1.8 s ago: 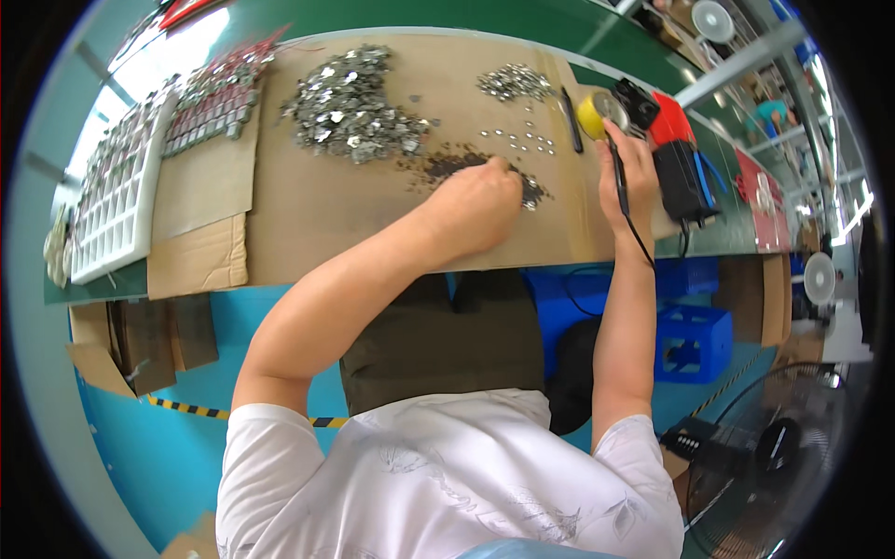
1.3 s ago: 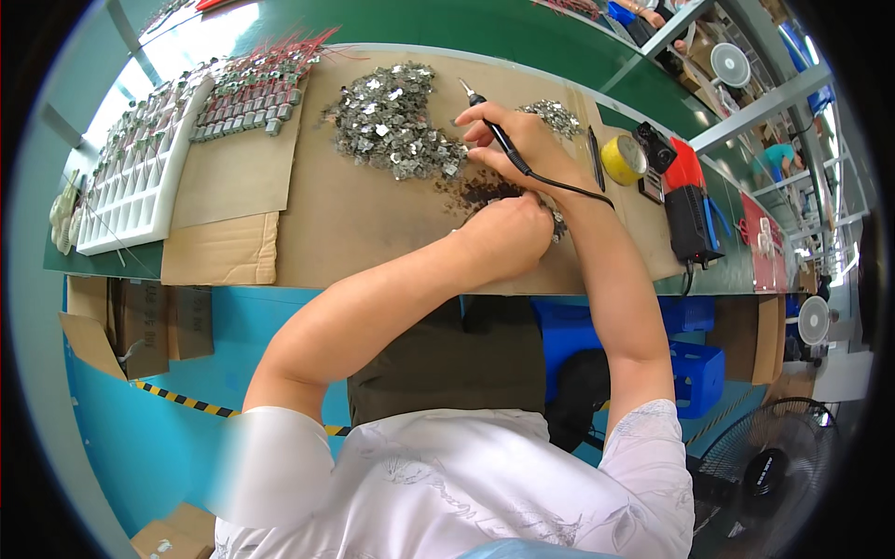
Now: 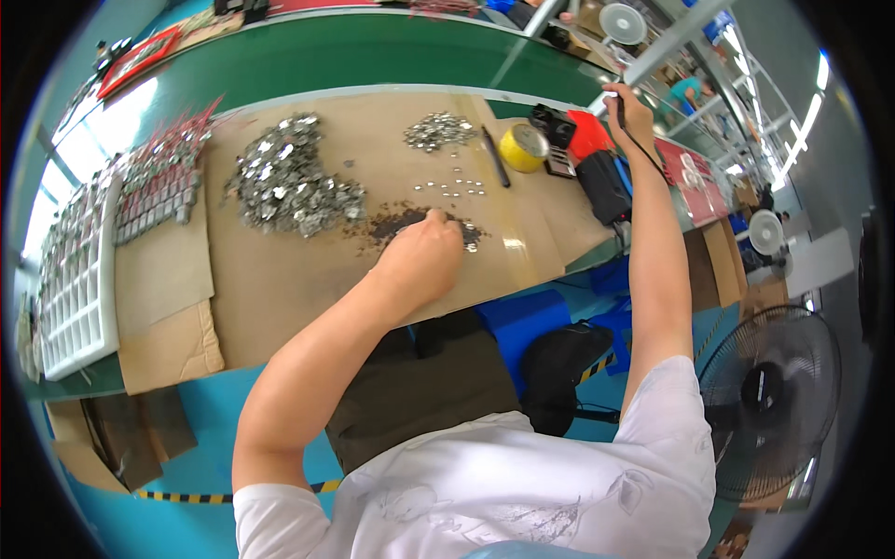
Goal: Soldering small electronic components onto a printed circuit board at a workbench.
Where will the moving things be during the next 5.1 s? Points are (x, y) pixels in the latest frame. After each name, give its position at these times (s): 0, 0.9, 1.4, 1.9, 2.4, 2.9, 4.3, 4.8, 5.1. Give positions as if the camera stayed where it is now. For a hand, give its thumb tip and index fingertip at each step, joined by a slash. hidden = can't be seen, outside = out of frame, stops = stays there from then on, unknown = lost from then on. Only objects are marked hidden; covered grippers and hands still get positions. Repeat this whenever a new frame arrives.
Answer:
black soldering iron: (621, 106) (374, 148) (609, 128) (561, 128) (408, 172) (486, 162) (541, 210) (542, 219) (538, 219)
left hand: (449, 252)/(442, 244) (457, 259)/(453, 252) (457, 257)/(447, 253) (449, 259)/(446, 250) (455, 264)/(451, 252) (457, 253)/(447, 249) (49, 313)/(50, 313) (43, 324)/(48, 342) (56, 358)/(59, 371)
right hand: (610, 98)/(606, 89) (363, 154)/(351, 146) (595, 110)/(594, 96) (536, 111)/(527, 103) (388, 214)/(377, 180) (445, 170)/(444, 140) (513, 204)/(521, 183) (512, 207)/(519, 183) (507, 212)/(514, 188)

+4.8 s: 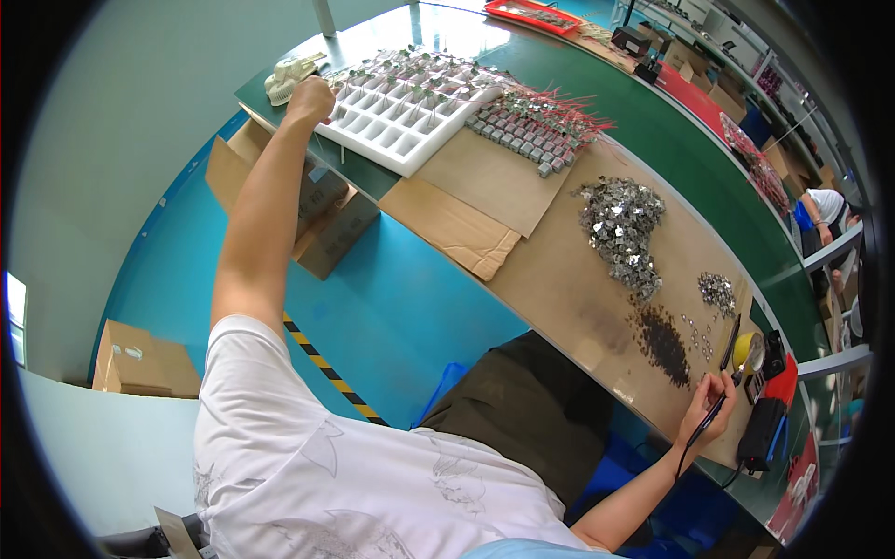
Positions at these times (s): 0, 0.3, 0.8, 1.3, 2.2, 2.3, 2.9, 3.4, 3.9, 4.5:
black soldering iron: (715, 408) (714, 405) (712, 406) (715, 406) (714, 410) (713, 408) (699, 395) (701, 388) (697, 396) (705, 391)
small motor with wired circuit board: (544, 169) (544, 169) (544, 169) (544, 169) (544, 169) (544, 169) hidden hidden hidden (535, 153)
left hand: (338, 90)/(327, 102) (338, 117)/(326, 125) (358, 99)/(353, 106) (349, 110)/(349, 115) (354, 107)/(326, 119) (334, 109)/(307, 124) (350, 120)/(348, 121) (503, 374)/(528, 349) (580, 186)/(577, 171) (532, 136)/(508, 123)
right hand: (708, 382)/(725, 371) (703, 383)/(721, 371) (702, 381)/(718, 370) (703, 385)/(721, 373) (704, 387)/(722, 375) (703, 386)/(721, 374) (695, 376)/(703, 363) (693, 384)/(701, 367) (689, 390)/(696, 372) (691, 384)/(705, 370)

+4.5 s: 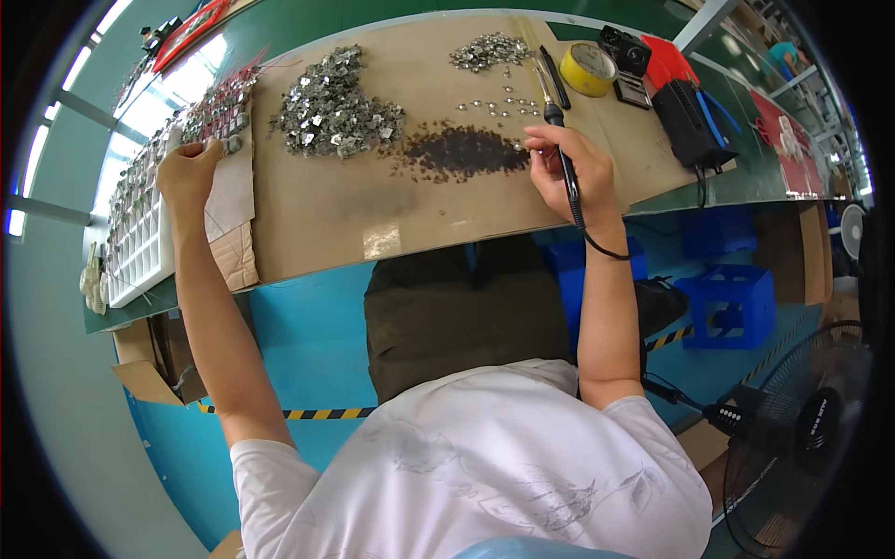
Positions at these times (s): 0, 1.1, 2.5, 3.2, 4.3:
black soldering iron: (562, 147) (552, 157) (599, 198) (591, 197) (589, 200)
small motor with wired circuit board: (231, 144) (450, 218) stops
left hand: (213, 140)/(198, 150) (448, 117)/(445, 101) (487, 162)/(481, 157) (489, 165)/(483, 160) (494, 168)/(490, 162)
right hand: (543, 154)/(535, 131) (521, 166)/(519, 144) (598, 181)/(589, 179) (585, 180)/(575, 178) (582, 183)/(573, 184)

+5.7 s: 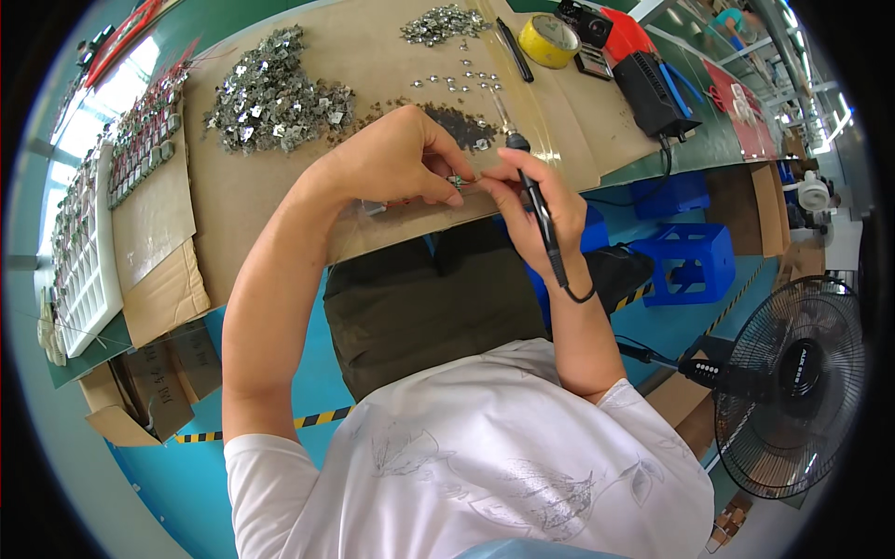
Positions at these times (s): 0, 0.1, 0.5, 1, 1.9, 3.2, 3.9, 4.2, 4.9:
black soldering iron: (529, 182) (538, 173) (532, 181) (575, 166) (559, 173) (508, 121) (533, 148) (532, 148) (524, 150)
small motor with wired circuit board: (406, 200) (406, 200) (382, 198) hidden hidden hidden hidden hidden (371, 196)
left hand: (453, 198)/(460, 181) (458, 196)/(461, 179) (460, 146)/(445, 151) (454, 153)/(443, 145) (452, 145)/(445, 145) (454, 148)/(445, 142) (457, 149)/(448, 142) (455, 149)/(446, 142) (411, 128)/(402, 119)
right hand: (490, 181)/(506, 150) (496, 175)/(511, 143) (494, 179)/(506, 154) (566, 160)/(560, 141) (548, 160)/(541, 154) (489, 121)/(482, 97) (505, 147)/(504, 122) (507, 146)/(503, 121) (499, 149)/(494, 127)

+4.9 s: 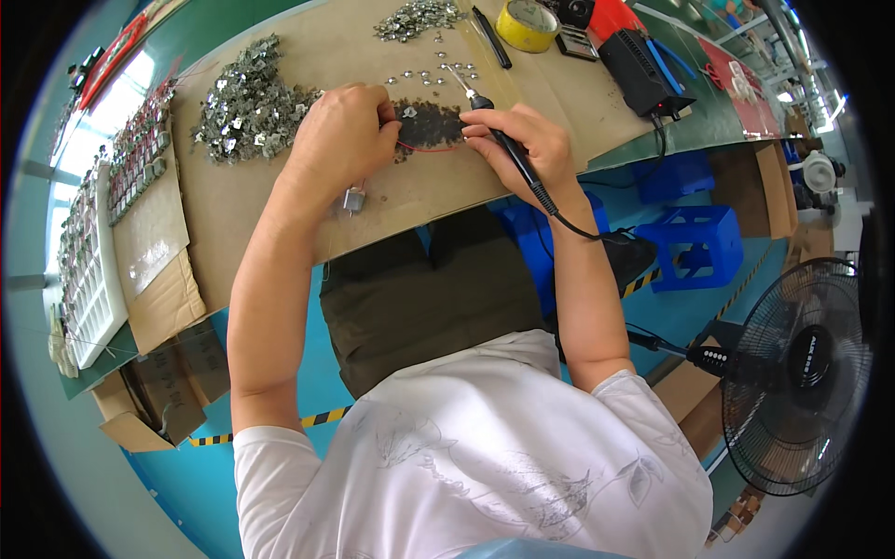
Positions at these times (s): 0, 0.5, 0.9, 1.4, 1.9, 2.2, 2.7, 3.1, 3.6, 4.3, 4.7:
black soldering iron: (503, 138) (511, 135) (567, 155) (550, 165) (548, 165) (549, 165) (550, 166) (552, 162) (558, 158) stops
thin solder wire: hidden (338, 204) (368, 232) (370, 234) (370, 234) (371, 234) (373, 234) (372, 236) (358, 257) (361, 240) (362, 239)
left hand: (388, 125)/(379, 117) (401, 78)/(387, 71) (440, 135)/(432, 133) (437, 139)/(428, 138) (436, 140)/(429, 134) (438, 140)/(430, 134) (442, 142)/(434, 136) (443, 141)/(435, 135) (439, 99)/(422, 112) (415, 116)/(412, 108) (415, 117)/(407, 109)
right hand: (478, 139)/(469, 117) (489, 130)/(487, 104) (563, 139)/(552, 130) (539, 148)/(532, 150) (540, 149)/(531, 150) (541, 149)/(531, 147) (539, 147)/(531, 148) (546, 144)/(536, 143) (552, 139)/(543, 138) stops

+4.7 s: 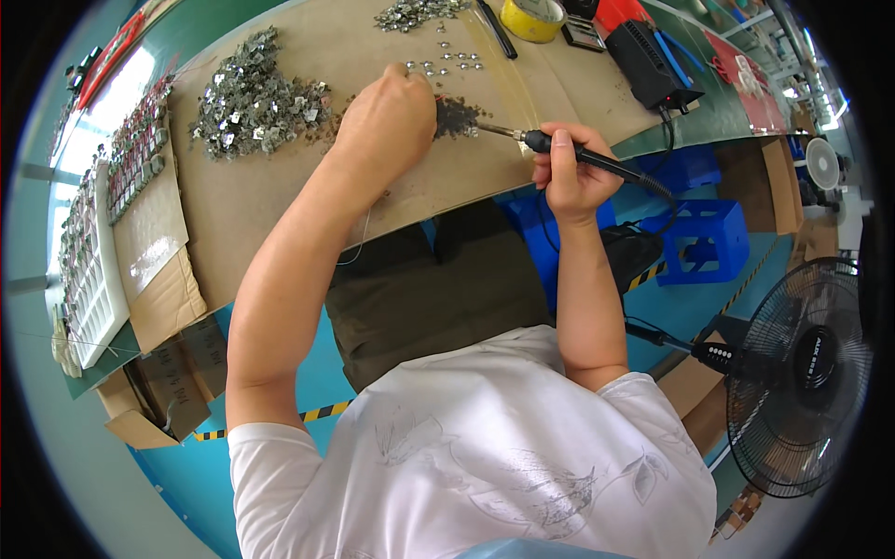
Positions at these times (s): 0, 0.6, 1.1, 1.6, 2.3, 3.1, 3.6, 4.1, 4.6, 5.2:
black soldering iron: (565, 148) (559, 152) (555, 153) (554, 154) (556, 153) (555, 52) (356, 47) (408, 27) (531, 104) (552, 87)
small metal contact plate: hidden hidden hidden hidden hidden hidden hidden (370, 64) (488, 111) hidden
left hand: (418, 107)/(410, 100) (441, 122)/(432, 115) (442, 130)/(436, 124) (443, 131)/(437, 127) (446, 132)/(438, 127) (453, 142)/(448, 135) (454, 140)/(450, 136) (454, 142)/(452, 139) (454, 135)/(441, 130) (466, 132)/(444, 127)
right hand: (554, 130)/(546, 127) (549, 134)/(541, 131) (544, 135)/(537, 136) (544, 136)/(537, 136) (548, 133)/(540, 132) (524, 34)/(520, 8) (342, 77)/(319, 58) (384, 58)/(364, 26) (515, 119)/(502, 98) (499, 78)/(510, 48)

